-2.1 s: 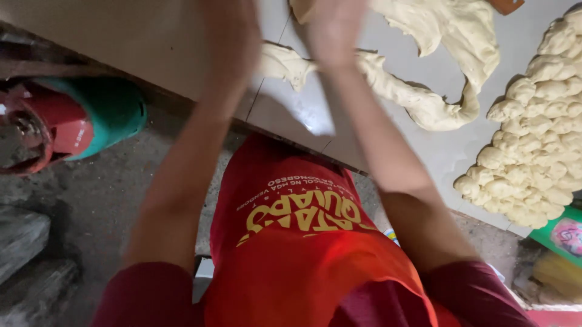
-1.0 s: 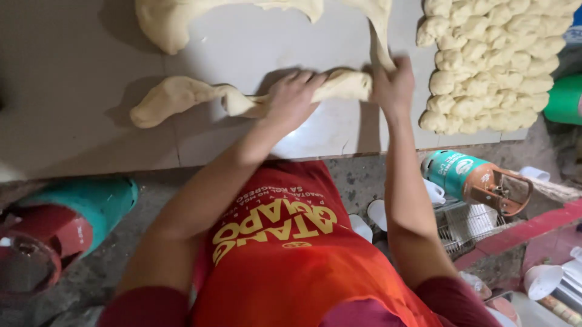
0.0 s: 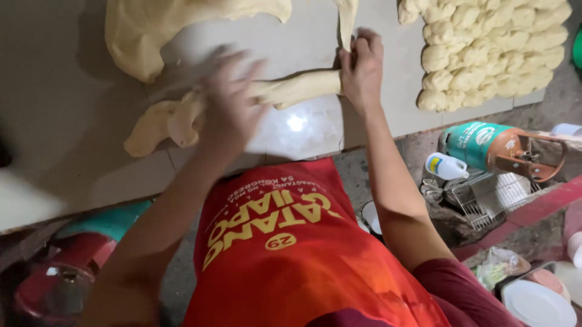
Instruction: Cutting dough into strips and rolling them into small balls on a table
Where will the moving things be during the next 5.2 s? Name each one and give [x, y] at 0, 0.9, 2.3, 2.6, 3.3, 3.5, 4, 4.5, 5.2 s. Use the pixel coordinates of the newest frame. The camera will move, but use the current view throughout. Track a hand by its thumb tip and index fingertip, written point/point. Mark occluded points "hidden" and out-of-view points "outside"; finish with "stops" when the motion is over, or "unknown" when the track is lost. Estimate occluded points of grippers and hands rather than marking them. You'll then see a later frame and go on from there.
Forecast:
long dough strip: [250, 94] [254, 53] [264, 90] [256, 95] [266, 104] [252, 108] [254, 104] [267, 102] [253, 111]
left hand: [263, 100]/[260, 62] [272, 63]/[234, 14] [301, 115]/[303, 107] [349, 127]/[341, 71] [379, 107]/[364, 117] [344, 121]/[355, 81] [337, 107]/[329, 65] [373, 98]/[362, 90] [372, 104]/[366, 112]
right hand: [349, 47]/[358, 40] [309, 45]/[335, 5] outside [427, 29]/[424, 17] [375, 119]/[380, 89] [378, 100]/[387, 74] [344, 76]/[379, 35] [390, 93]/[394, 75] [368, 98]/[379, 89]

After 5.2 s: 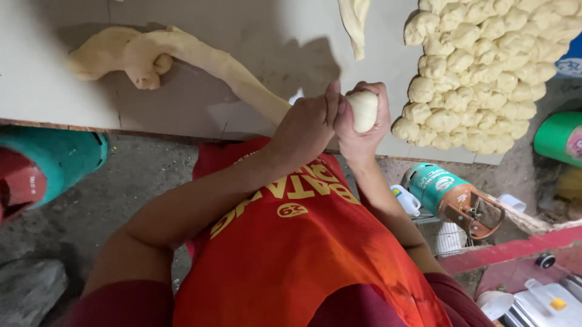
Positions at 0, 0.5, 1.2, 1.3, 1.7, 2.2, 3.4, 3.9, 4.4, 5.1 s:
long dough strip: [218, 65] [221, 59] [220, 54] [217, 53] [203, 60] [192, 57] [194, 56] [191, 48] [170, 41] [167, 68]
small dough ball: hidden hidden hidden [345, 81] [335, 89] hidden [345, 104] [406, 83] [398, 68] [398, 68]
small dough ball: hidden hidden hidden hidden hidden hidden hidden hidden [300, 88] [364, 88]
left hand: [342, 105]/[335, 112] [365, 81]/[372, 42] [342, 72]/[327, 101] [340, 80]/[328, 109] [314, 97]/[313, 73] [299, 61]/[300, 33] [296, 74]/[310, 29] [282, 82]/[275, 45] [279, 55]/[278, 93] [284, 104]/[295, 80]
right hand: [342, 98]/[355, 95] [341, 95]/[364, 79] [314, 95]/[334, 57] [310, 94]/[330, 68] [311, 75]/[320, 76] [281, 87]/[313, 56] [351, 116]/[362, 102] [405, 78]/[414, 85] [263, 91]/[287, 54] [303, 51]/[321, 21]

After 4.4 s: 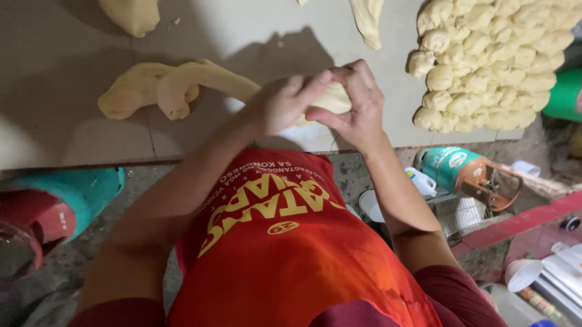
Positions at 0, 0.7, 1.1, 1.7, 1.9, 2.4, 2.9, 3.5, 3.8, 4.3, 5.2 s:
long dough strip: [218, 78] [208, 101] [220, 93] [213, 98] [216, 98] [216, 101] [232, 85] [217, 100] [207, 101] [212, 103] [206, 104]
small dough ball: [333, 98] [390, 89] [420, 85] stops
small dough ball: hidden hidden hidden [335, 102] [339, 105] [347, 47] [422, 114] [418, 105] stops
small dough ball: hidden hidden hidden hidden hidden hidden hidden [325, 90] [324, 93] [356, 104] [399, 120]
left hand: [325, 76]/[320, 110] [321, 117]/[330, 93] [314, 84]/[306, 42] [320, 84]/[331, 112] [331, 83]/[328, 112] [318, 130]/[313, 135] [328, 102]/[342, 48] [304, 77]/[298, 103] [309, 77]/[311, 109] [297, 108]/[306, 101] [277, 95]/[272, 77]
right hand: [308, 112]/[329, 72] [332, 62]/[351, 31] [406, 86]/[441, 75] [321, 133]/[322, 75] [314, 105]/[330, 82] [338, 41]/[355, 14] [412, 119]/[426, 115] [295, 105]/[315, 60] [296, 99]/[310, 66] [309, 57]/[331, 16] [296, 96]/[299, 74]

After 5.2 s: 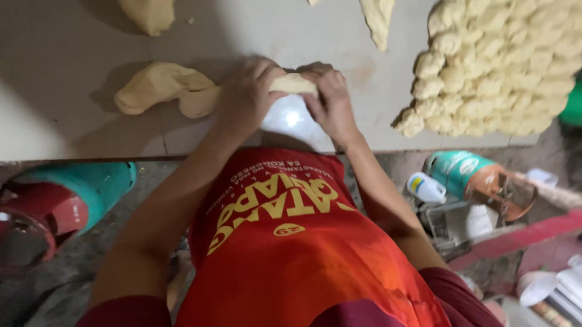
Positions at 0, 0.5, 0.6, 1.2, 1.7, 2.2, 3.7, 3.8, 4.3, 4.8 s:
long dough strip: [214, 98] [208, 102] [209, 99] [227, 76] [221, 70] [205, 74] [191, 64] [201, 74] [175, 95] [189, 91]
small dough ball: hidden [333, 90] [345, 89] [408, 35] hidden hidden hidden hidden hidden hidden
left hand: [284, 91]/[280, 72] [307, 76]/[319, 97] [313, 81]/[321, 106] [336, 76]/[363, 11] [306, 63]/[302, 32] [310, 73]/[316, 70] [251, 68]/[238, 46] [257, 71]/[245, 43] [261, 79]/[271, 99] [267, 60]/[257, 23]
right hand: [303, 92]/[307, 70] [306, 88]/[320, 77] [323, 79]/[335, 73] [405, 37]/[418, 32] outside [293, 82]/[313, 41] [284, 57]/[285, 39] [297, 41]/[295, 32] [255, 83]/[271, 71] [262, 102]/[258, 58]

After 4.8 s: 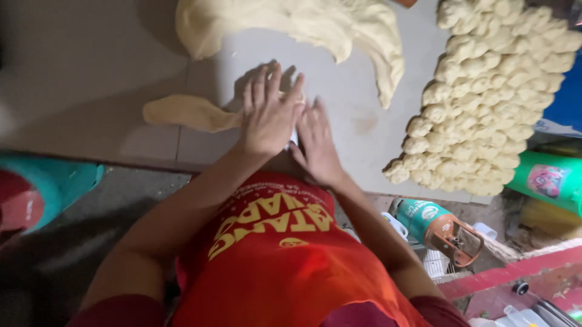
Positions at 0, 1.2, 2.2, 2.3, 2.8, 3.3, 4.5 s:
long dough strip: [226, 119] [262, 132] [308, 97] [313, 98] [322, 91] [304, 113] [244, 108]
small dough ball: hidden [315, 132] [448, 89] [460, 61] hidden hidden hidden
left hand: [302, 106]/[301, 75] [312, 121]/[312, 127] [311, 130]/[315, 76] [306, 128]/[318, 81] [322, 113]/[314, 65] [302, 132]/[303, 106] [235, 113]/[237, 91]
right hand: [290, 140]/[300, 106] [293, 135]/[311, 98] [443, 88]/[449, 92] [449, 56]/[462, 59] outside [308, 142]/[331, 81] [321, 139]/[326, 121]

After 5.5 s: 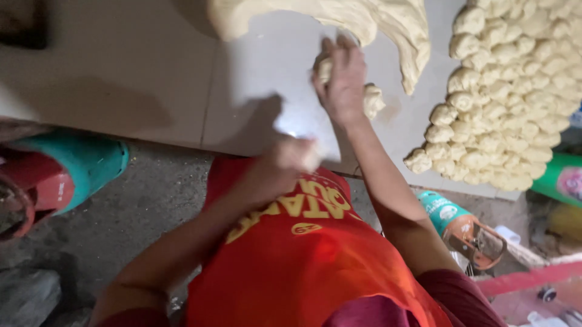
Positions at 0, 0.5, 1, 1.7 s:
long dough strip: [307, 156] [268, 90] [265, 98] [262, 82]
small dough ball: [326, 70] [460, 86] [474, 57] hidden
left hand: [313, 150]/[314, 160] [269, 97]/[277, 81] [273, 107]/[272, 87] [260, 76]/[264, 73]
right hand: [310, 84]/[323, 63] [450, 89]/[466, 84] [371, 103]/[382, 81] outside

